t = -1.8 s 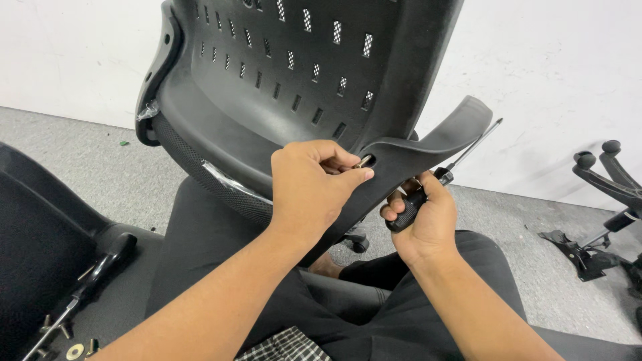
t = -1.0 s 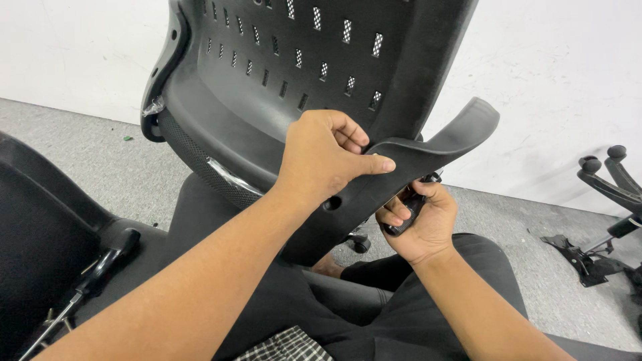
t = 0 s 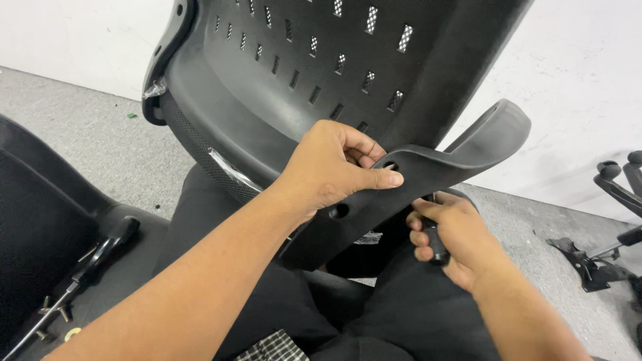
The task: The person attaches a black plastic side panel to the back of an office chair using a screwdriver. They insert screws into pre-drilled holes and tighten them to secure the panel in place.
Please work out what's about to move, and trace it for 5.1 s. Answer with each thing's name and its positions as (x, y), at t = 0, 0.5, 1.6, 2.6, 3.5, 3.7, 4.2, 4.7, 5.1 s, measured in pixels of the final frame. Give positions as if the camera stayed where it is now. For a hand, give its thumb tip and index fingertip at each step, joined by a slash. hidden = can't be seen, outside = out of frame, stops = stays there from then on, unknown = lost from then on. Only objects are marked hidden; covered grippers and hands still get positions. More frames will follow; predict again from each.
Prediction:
black-handled screwdriver: (429, 223) (464, 177) (499, 119) (494, 108) (509, 115) (510, 123) (529, 153) (524, 161) (542, 169)
brass screw: (390, 167) (377, 159) (395, 160) hidden (421, 175) (421, 178) (420, 183) (420, 189) (420, 192)
black plastic side panel: (413, 180) (403, 177) (412, 176) (399, 176) (398, 171) (394, 168) (390, 169) stops
left hand: (396, 184)/(384, 168) (393, 175)/(379, 165) (402, 181)/(375, 165) (379, 168)/(366, 169) (377, 162)/(366, 160) (374, 163)/(363, 161) (372, 164)/(364, 163) (370, 167)/(364, 166) (368, 168)/(361, 168)
right hand: (419, 204)/(416, 208) (462, 181)/(474, 154) (446, 91)/(476, 95) (434, 90)/(454, 73) (470, 97)/(482, 109) (476, 99)/(499, 131) (502, 113)/(519, 148) (477, 125)/(481, 146) (497, 130)/(504, 152)

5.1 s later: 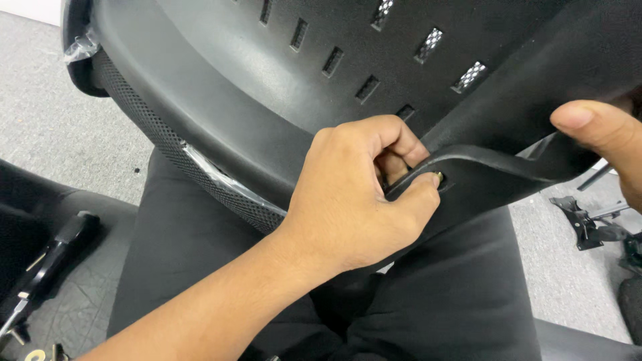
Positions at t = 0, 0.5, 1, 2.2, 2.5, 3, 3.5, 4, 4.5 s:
black-handled screwdriver: (608, 167) (606, 167) hidden (609, 157) outside outside outside outside outside
brass screw: (439, 178) (438, 184) (429, 183) (443, 178) (446, 165) (481, 158) (481, 158) (481, 158) (533, 159)
black plastic side panel: (463, 191) (459, 195) (452, 193) (474, 192) (491, 192) (511, 206) (557, 219) (575, 212) (579, 207)
black office chair with slotted backrest: (339, 38) (334, 42) (333, 46) (346, 42) (361, 31) (370, 16) (408, 29) (404, 32) (414, 36)
left hand: (431, 182)/(419, 179) (432, 189)/(438, 173) (424, 186)/(428, 185) (442, 184)/(426, 187) (461, 180)/(442, 180) (467, 208)/(462, 179) (516, 217)/(497, 198) (542, 211)/(535, 186) (545, 213)/(539, 177)
right hand: (560, 115)/(555, 140) (559, 122)/(556, 147) (556, 119)/(550, 146) (565, 107)/(555, 137) outside outside unknown

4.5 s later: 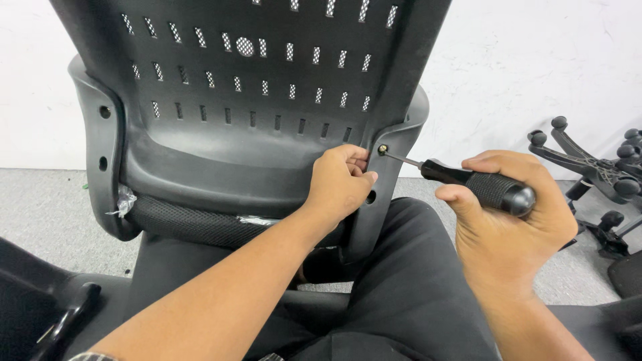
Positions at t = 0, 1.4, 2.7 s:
black-handled screwdriver: (453, 176) (457, 163) (449, 166)
left hand: (373, 176)/(369, 157) (382, 171)/(373, 162) (352, 172)/(344, 157)
right hand: (433, 184)/(478, 173) (481, 188)/(481, 153) (471, 171)/(468, 158)

